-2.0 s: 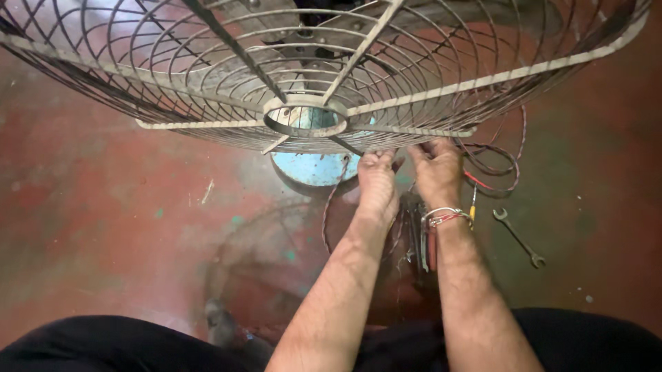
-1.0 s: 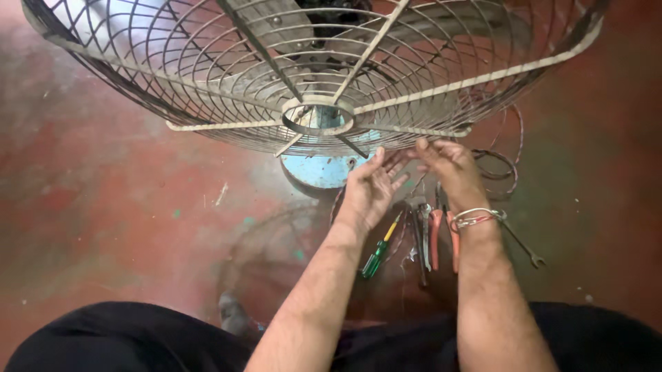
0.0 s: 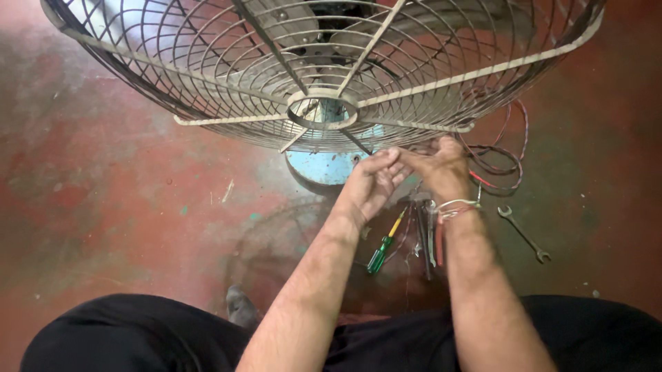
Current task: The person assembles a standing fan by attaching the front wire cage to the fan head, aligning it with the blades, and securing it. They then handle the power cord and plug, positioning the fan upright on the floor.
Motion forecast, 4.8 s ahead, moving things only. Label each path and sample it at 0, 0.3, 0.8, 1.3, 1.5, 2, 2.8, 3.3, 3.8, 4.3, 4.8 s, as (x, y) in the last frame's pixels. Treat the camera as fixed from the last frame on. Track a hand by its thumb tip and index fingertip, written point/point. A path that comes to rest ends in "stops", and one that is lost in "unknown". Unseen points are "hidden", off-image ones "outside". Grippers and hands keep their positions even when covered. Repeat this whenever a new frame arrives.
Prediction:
green-handled screwdriver: (385, 245) (385, 245) (385, 245) (385, 245) (385, 245) (385, 245) (396, 232) (421, 232) (442, 224) (479, 225) (484, 242)
purple-handled screwdriver: (467, 208) (467, 208) (467, 208) (467, 208) (467, 208) (474, 231) (479, 248) (486, 249) (490, 226) (503, 225) (514, 225)
red-handled pliers: (440, 236) (440, 236) (440, 236) (440, 236) (440, 236) (440, 236) (440, 236) (440, 236) (467, 225) (501, 200) (503, 209)
open-ended steel wrench: (523, 235) (523, 235) (523, 235) (523, 235) (523, 235) (523, 235) hidden hidden (474, 247) hidden hidden
small dark hammer: (423, 240) (423, 240) (423, 240) (423, 240) (423, 240) (423, 240) (423, 240) (423, 240) (434, 206) (478, 194) (479, 190)
left hand: (391, 149)/(397, 147) (380, 145)/(400, 143) (395, 130)/(402, 136) (398, 131)/(396, 135) (394, 141)/(398, 148) (356, 221)/(347, 219) (402, 234)/(390, 228) (428, 243)/(420, 230) (455, 227)/(445, 224) (489, 220)/(482, 212) (454, 210)/(452, 197)
right hand: (403, 147)/(415, 145) (414, 133)/(417, 141) (412, 119)/(414, 126) (409, 126)/(417, 132) (407, 131)/(407, 142) (407, 187)/(419, 187) (455, 225)/(479, 221) (459, 216)/(471, 217) (456, 215)/(481, 215) (484, 205)/(505, 218) (496, 183)/(501, 184)

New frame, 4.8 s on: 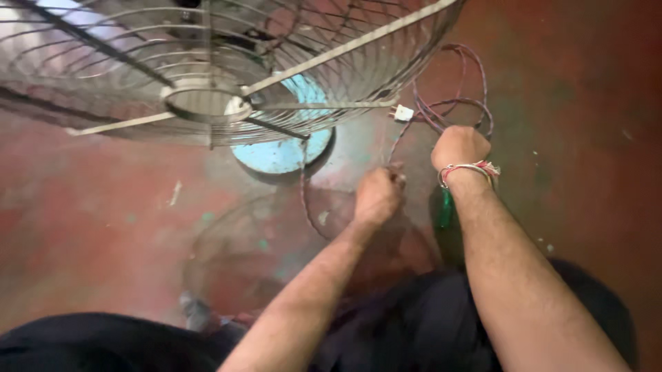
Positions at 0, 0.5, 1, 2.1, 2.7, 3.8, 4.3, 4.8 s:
twisted power cord with white plug: (443, 112) (409, 121) (375, 120) (330, 143) (343, 137) (303, 212) (311, 212) (367, 178)
purple-handled screwdriver: (469, 186) (484, 185) stops
left hand: (402, 178)/(400, 166) (304, 220)/(296, 200) (315, 210)/(301, 198) (283, 169)/(278, 168) (280, 194)/(275, 190) (217, 187)/(213, 184) (281, 161)/(276, 142) (341, 164)/(328, 123)
right hand: (443, 144)/(450, 145) (366, 177)/(377, 156) (352, 150)/(354, 140) (323, 129)/(328, 110) (344, 137)/(352, 136) (356, 153)/(366, 147) (324, 178)/(321, 156) (524, 68)/(483, 66)

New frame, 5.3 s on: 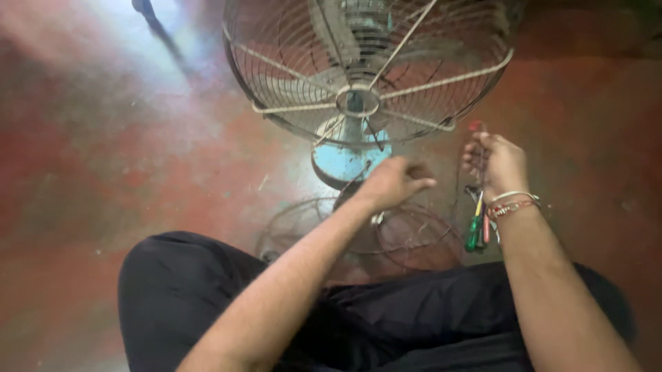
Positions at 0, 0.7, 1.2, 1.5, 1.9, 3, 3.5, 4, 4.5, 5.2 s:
twisted power cord with white plug: (429, 202) (396, 202) (423, 173) (461, 180) (487, 161) (322, 62) (257, 58) (264, 77) (192, 151) (177, 122)
left hand: (430, 186)/(422, 174) (363, 221)/(365, 220) (413, 158)/(414, 152) (446, 161)/(444, 144) (512, 156)/(501, 162) outside outside outside (168, 23)/(161, 28) outside
right hand: (484, 136)/(476, 136) (391, 217)/(399, 214) (426, 177)/(428, 169) (489, 143)/(482, 149) (588, 59)/(534, 76) outside outside outside outside outside

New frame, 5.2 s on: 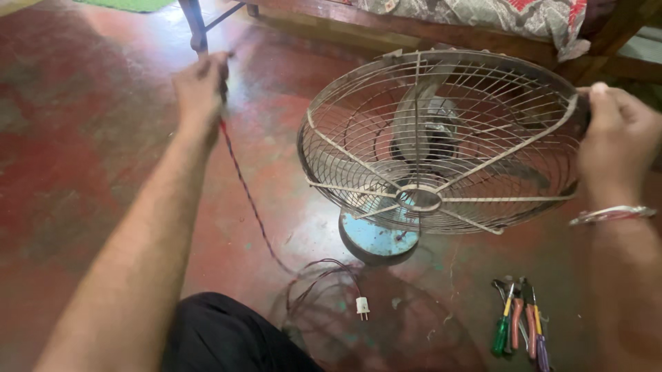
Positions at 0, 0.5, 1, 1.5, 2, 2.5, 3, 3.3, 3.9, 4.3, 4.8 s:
blue fan with wire cage: (424, 155) (424, 155) (424, 155) (424, 155) (424, 155) (424, 155) (424, 155) (424, 155) (428, 168) (412, 159) (390, 151)
twisted power cord with white plug: (248, 196) (275, 154) (255, 180) (290, 259) (310, 258) (285, 243) (310, 210) (472, 144) (480, 211) (406, 222) (387, 248)
left hand: (220, 58)/(229, 65) outside outside (243, 182)/(240, 186) (313, 227)/(312, 226) (273, 138)/(274, 143) outside/(423, 0) (508, 45)/(481, 35) (510, 174)/(426, 115) (420, 128)/(378, 61) (361, 95)/(333, 70)
right hand: (597, 92)/(576, 95) (499, 46)/(493, 29) (476, 1)/(458, 11) (392, 47)/(396, 45) (466, 63)/(480, 61) (480, 103)/(496, 64) (526, 57)/(544, 25) outside (603, 132)/(571, 134) (550, 156)/(529, 157) (468, 154)/(450, 160)

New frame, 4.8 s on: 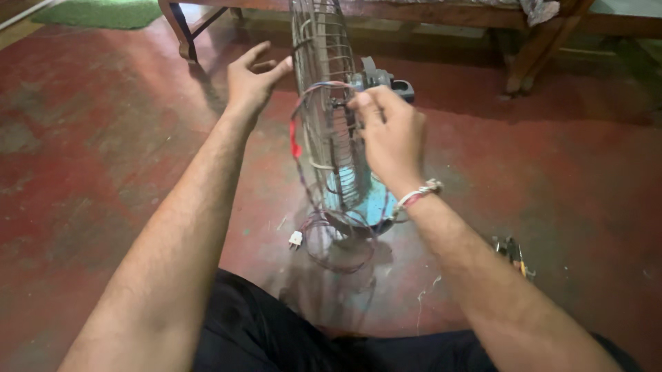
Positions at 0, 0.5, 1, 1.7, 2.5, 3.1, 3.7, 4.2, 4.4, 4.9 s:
blue fan with wire cage: (346, 119) (333, 126) (312, 121) (310, 102) stops
twisted power cord with white plug: (308, 186) (296, 216) (301, 63) (365, 112) (444, 135) (451, 187) (353, 246) (341, 233) (364, 214) (369, 200)
left hand: (292, 63)/(269, 44) (335, 71)/(278, 35) (272, 58)/(260, 64) (311, 127)/(277, 125) (337, 127)/(326, 123) (306, 77)/(307, 79) (329, 151)/(331, 132) (315, 145)/(310, 140) (301, 102)/(297, 106) (308, 76)/(306, 73)
right hand: (363, 93)/(354, 103) (369, 94)/(360, 106) (413, 85)/(412, 88) (492, 48)/(496, 38) outside (462, 92)/(452, 82) (337, 185)/(331, 182) (335, 145)/(336, 136) (373, 96)/(371, 92) (387, 66)/(390, 62)

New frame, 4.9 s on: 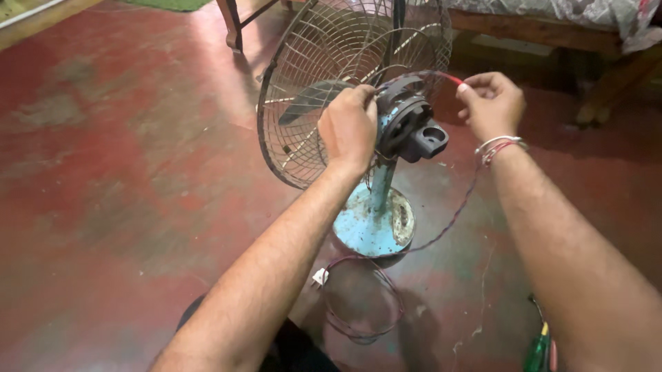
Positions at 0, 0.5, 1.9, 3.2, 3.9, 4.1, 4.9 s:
twisted power cord with white plug: (419, 243) (375, 273) (440, 117) (351, 204) (436, 93) (427, 93) (384, 110)
left hand: (374, 97)/(372, 92) (373, 138)/(376, 119) (377, 114)/(373, 100) (340, 197)/(340, 193) (376, 100)/(369, 97) (372, 100)/(377, 96) (375, 143)/(379, 120)
right hand: (461, 90)/(465, 87) (409, 176)/(406, 160) (445, 65)/(448, 56) (364, 234)/(366, 233) (478, 96)/(480, 102) (459, 102)/(461, 107) (420, 167)/(423, 160)

